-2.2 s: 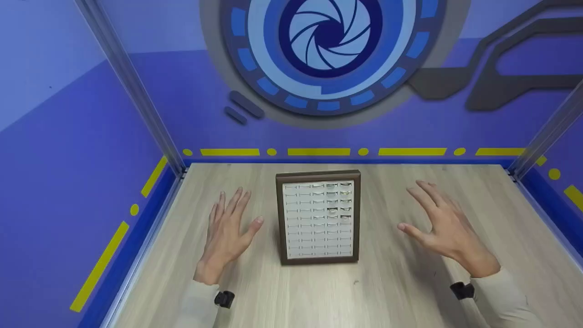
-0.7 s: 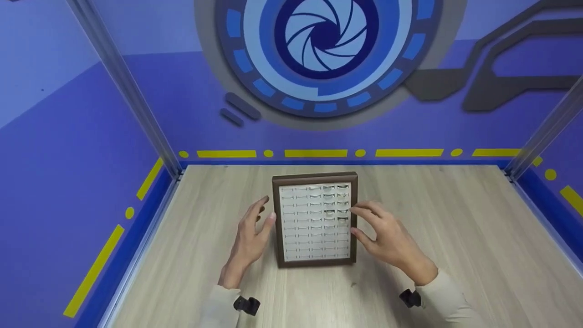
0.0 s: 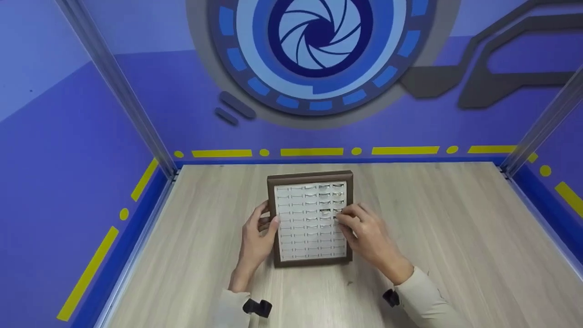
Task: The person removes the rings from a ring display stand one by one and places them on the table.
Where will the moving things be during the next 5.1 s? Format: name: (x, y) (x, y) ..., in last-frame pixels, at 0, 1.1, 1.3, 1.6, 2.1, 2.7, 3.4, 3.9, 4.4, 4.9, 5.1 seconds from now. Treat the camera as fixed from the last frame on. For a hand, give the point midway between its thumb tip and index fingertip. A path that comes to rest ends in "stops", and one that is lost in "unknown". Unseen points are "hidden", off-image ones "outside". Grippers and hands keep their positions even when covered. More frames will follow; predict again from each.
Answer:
dark metal ring: (337, 218) (338, 218) (339, 218) (338, 218) (339, 219) (350, 224) (367, 229) (374, 233) (375, 237) stops
right hand: (341, 224) (341, 223) (342, 223) (343, 223) (345, 227) (354, 228) (372, 237) (378, 240) stops

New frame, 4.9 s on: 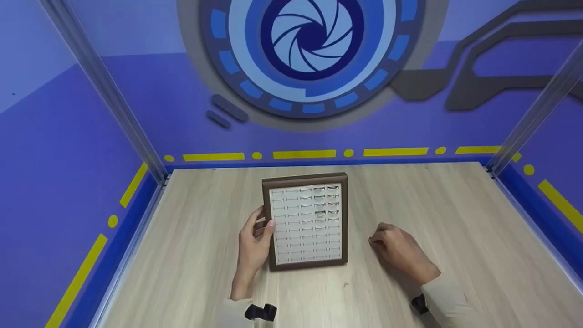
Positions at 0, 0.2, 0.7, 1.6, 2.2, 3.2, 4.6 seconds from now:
right hand: (375, 244) (375, 244) (375, 245) (358, 232) (348, 223) (336, 217) (337, 217)

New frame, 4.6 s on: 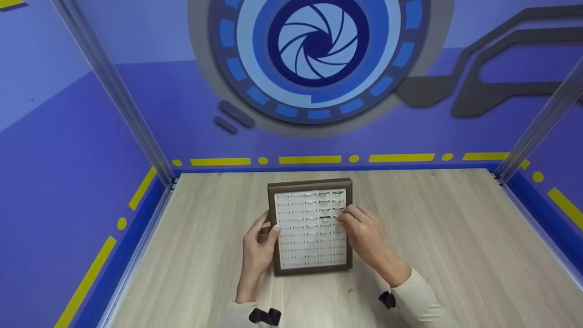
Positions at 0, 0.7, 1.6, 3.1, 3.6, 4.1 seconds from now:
thin silver ring: (337, 218) (342, 220) (359, 223) (385, 240) (387, 244) (386, 245)
right hand: (342, 222) (346, 223) (363, 227) (388, 244) (390, 248) (388, 249)

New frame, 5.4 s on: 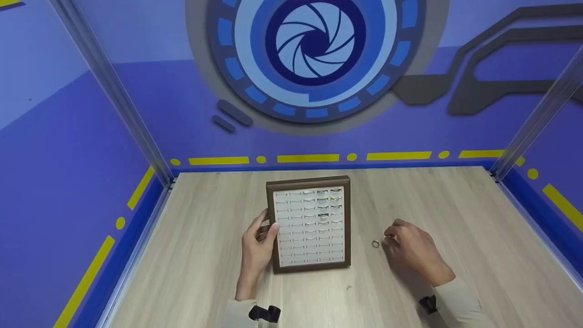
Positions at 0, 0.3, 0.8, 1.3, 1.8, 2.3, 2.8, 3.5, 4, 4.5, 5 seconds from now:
thin metal ring: (336, 206) (336, 206) (336, 206) (336, 206) (336, 206) (335, 206) (336, 207) (336, 207) (337, 209) (341, 211) (352, 213)
right hand: (388, 242) (383, 234) (363, 221) (353, 216) (343, 212) (338, 212) (340, 212) (341, 213) (342, 215) (346, 216) (356, 217)

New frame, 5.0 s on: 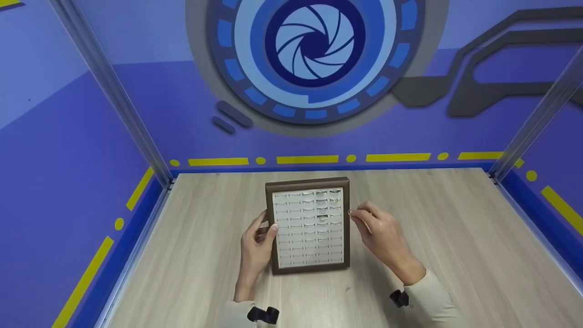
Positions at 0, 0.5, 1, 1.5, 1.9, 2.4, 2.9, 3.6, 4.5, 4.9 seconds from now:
thin metal ring: (351, 214) (364, 218) (380, 222) (391, 229) (394, 235) (395, 242) (394, 244) (395, 244) hidden hidden
right hand: (355, 219) (368, 223) (384, 228) (395, 236) (397, 240) (398, 245) (398, 248) (400, 249) (394, 239) (374, 224)

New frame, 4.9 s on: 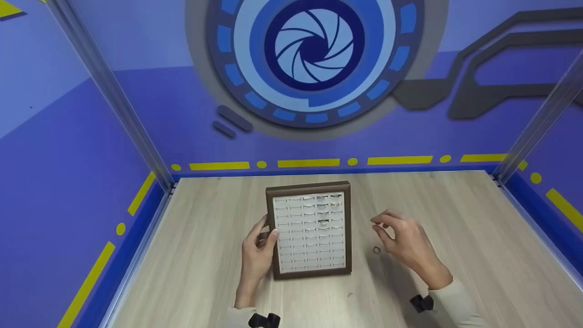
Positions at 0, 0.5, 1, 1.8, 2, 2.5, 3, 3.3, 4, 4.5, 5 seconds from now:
shiny gold ring: (336, 203) (336, 203) (336, 203) (335, 204) (335, 205) (334, 208) (336, 213) (340, 214) (357, 225) (370, 237) (376, 246)
right hand: (376, 229) (355, 213) (343, 209) (338, 209) (339, 210) (339, 213) (342, 218) (346, 221) (364, 233) (375, 243) (380, 254)

